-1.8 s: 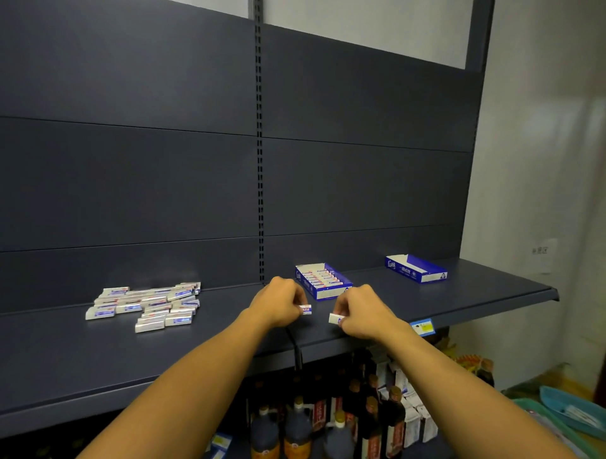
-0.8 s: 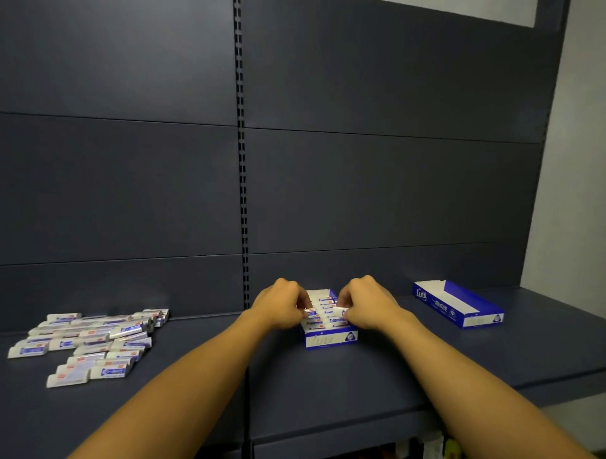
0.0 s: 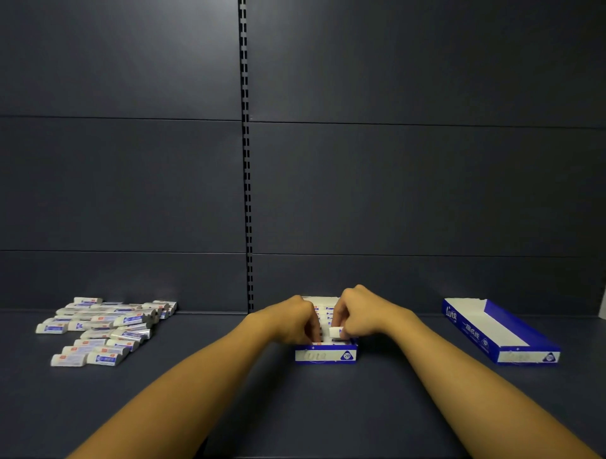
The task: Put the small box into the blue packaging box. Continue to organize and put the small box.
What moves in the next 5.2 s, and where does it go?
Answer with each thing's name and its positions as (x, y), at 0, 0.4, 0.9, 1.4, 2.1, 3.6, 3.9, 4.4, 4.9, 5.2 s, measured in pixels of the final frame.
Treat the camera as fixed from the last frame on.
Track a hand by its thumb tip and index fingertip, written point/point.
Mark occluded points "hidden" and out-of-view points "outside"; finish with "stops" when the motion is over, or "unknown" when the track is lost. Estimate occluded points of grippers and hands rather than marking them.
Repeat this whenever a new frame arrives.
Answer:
left hand: (311, 341)/(318, 337) (312, 340)/(316, 337) (310, 338)/(319, 333) (311, 338)/(316, 336) (264, 325)/(261, 323) outside/(2, 375) outside/(14, 351) (10, 333)/(33, 326) (44, 330)/(53, 320) (38, 325)/(47, 319)
right hand: (343, 335)/(336, 330) (342, 343)/(332, 334) (341, 341)/(328, 331) (342, 340)/(337, 335) (299, 327)/(299, 328) (120, 381)/(121, 374) (104, 350)/(113, 340) (111, 313)/(105, 309) (104, 304)/(98, 302) (105, 311)/(98, 310)

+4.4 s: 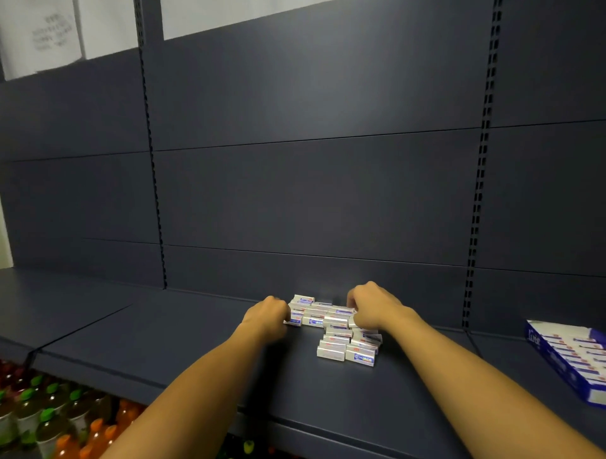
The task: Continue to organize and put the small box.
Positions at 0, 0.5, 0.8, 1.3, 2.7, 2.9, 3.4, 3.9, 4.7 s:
small white box with blue label: (293, 321) (293, 321) (293, 321) (289, 318) (299, 306) (312, 307) (366, 330) (448, 354) (550, 361)
small white box with blue label: hidden hidden hidden (330, 322) (336, 309) (354, 315) (429, 351) (550, 392) outside
left hand: (278, 322)/(286, 318) (288, 321)/(290, 314) (284, 316)/(286, 312) (282, 316)/(281, 307) (293, 312)/(293, 303) (307, 315)/(308, 306) (357, 331)/(365, 321) (433, 351)/(440, 346) (536, 359)/(542, 349)
right hand: (364, 315)/(352, 310) (348, 306)/(338, 303) (346, 312)/(335, 310) (337, 326)/(334, 321) (339, 322)/(339, 312) (359, 327)/(356, 317) (443, 362)/(435, 352) (591, 406)/(566, 398) outside

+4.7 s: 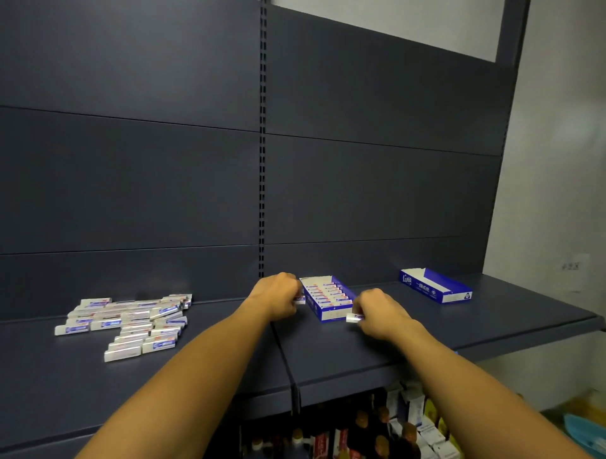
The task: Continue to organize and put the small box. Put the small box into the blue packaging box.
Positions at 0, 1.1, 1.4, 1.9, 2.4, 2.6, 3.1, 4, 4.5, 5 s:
small white box with blue label: (299, 300) (310, 271) (314, 277) stops
small white box with blue label: (354, 318) (331, 273) (331, 272) (331, 275) (328, 278) stops
left hand: (292, 301)/(296, 293) (306, 272)/(307, 268) (315, 278)/(310, 274) (310, 282)/(310, 279) (309, 283)/(309, 279) (309, 282)/(310, 279) (311, 281)/(312, 277) (310, 280)/(310, 278) (297, 264)/(300, 262) (259, 283)/(258, 285)
right hand: (359, 321)/(358, 316) (335, 275)/(329, 271) (332, 275)/(328, 271) (332, 276)/(328, 273) (330, 279)/(325, 274) (331, 280)/(325, 276) (330, 280)/(325, 277) (329, 281)/(327, 280) (339, 264)/(328, 262) (314, 267)/(303, 266)

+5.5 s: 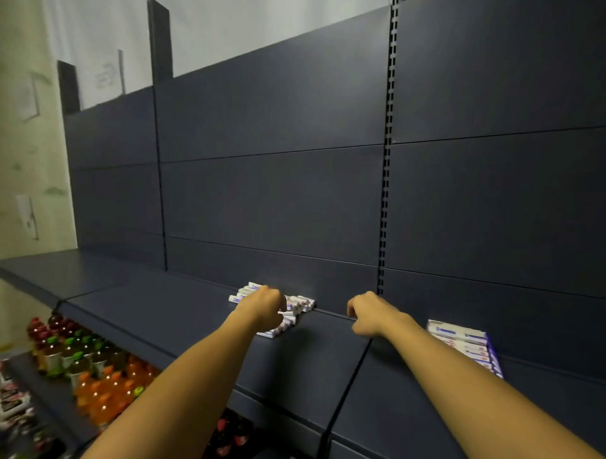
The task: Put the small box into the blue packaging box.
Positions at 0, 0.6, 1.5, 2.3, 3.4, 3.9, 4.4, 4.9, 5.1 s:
small white box with blue label: (235, 299) (235, 299) (235, 299) (235, 299) (206, 281) (207, 282) (212, 276) (234, 291) (243, 292)
small white box with blue label: (252, 303) (252, 303) (252, 303) (252, 303) (248, 302) (247, 308) (243, 285) (258, 296) (270, 303)
left hand: (276, 313)/(283, 308) (184, 323)/(195, 320) (208, 291)/(216, 290) (231, 299)/(230, 296) (200, 280)/(207, 276) (201, 282)/(210, 278) (207, 276)/(212, 272) (231, 292)/(235, 285) (238, 292)/(244, 288)
right hand: (364, 323)/(355, 321) (260, 337)/(261, 332) (258, 290)/(254, 287) (264, 295)/(261, 291) (248, 302)/(250, 296) (243, 307)/(246, 303) (238, 287)/(242, 279) (254, 299)/(255, 293) (265, 307)/(267, 302)

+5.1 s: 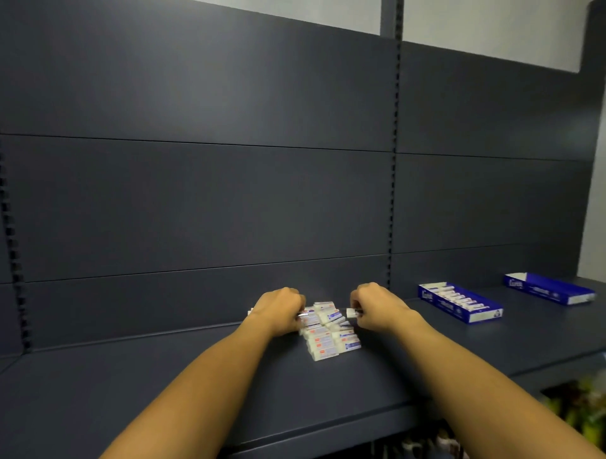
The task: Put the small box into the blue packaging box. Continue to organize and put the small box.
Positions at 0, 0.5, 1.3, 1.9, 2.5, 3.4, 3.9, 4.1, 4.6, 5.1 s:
small white box with blue label: (303, 315) (373, 316) (486, 318) (466, 288) (449, 281) (446, 287) stops
small white box with blue label: (353, 312) (432, 320) (546, 329) (514, 291) (470, 279) (457, 282) (454, 285) (451, 286) stops
left hand: (299, 317)/(298, 310) (361, 317)/(361, 312) (473, 318)/(469, 310) (461, 290)/(455, 283) (446, 284)/(439, 278) (440, 289)/(436, 286) stops
right hand: (363, 316)/(357, 311) (444, 323)/(436, 317) (556, 334)/(545, 323) (516, 295)/(509, 287) (471, 281)/(463, 276) (457, 283)/(451, 278) (454, 286)/(447, 281) (452, 288)/(445, 283) stops

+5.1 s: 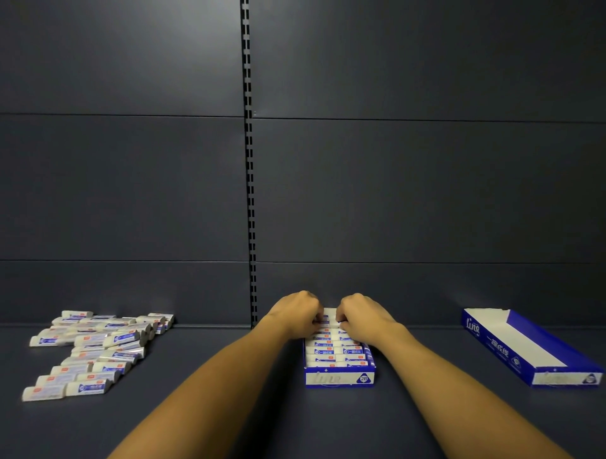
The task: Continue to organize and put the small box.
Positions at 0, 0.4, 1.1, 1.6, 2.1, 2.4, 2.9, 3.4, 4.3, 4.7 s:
left hand: (320, 321)/(321, 314) (319, 320)/(320, 312) (273, 305)/(273, 308) (162, 329)/(163, 324) outside outside outside outside/(9, 335) (33, 334)/(50, 329) (40, 338)/(55, 329)
right hand: (341, 322)/(337, 316) (341, 322)/(338, 316) (329, 299)/(323, 296) (272, 322)/(270, 321) (165, 362)/(164, 359) (79, 391)/(91, 376) (64, 364)/(54, 368) (69, 336)/(70, 328) (67, 338)/(65, 325) (78, 338)/(76, 330)

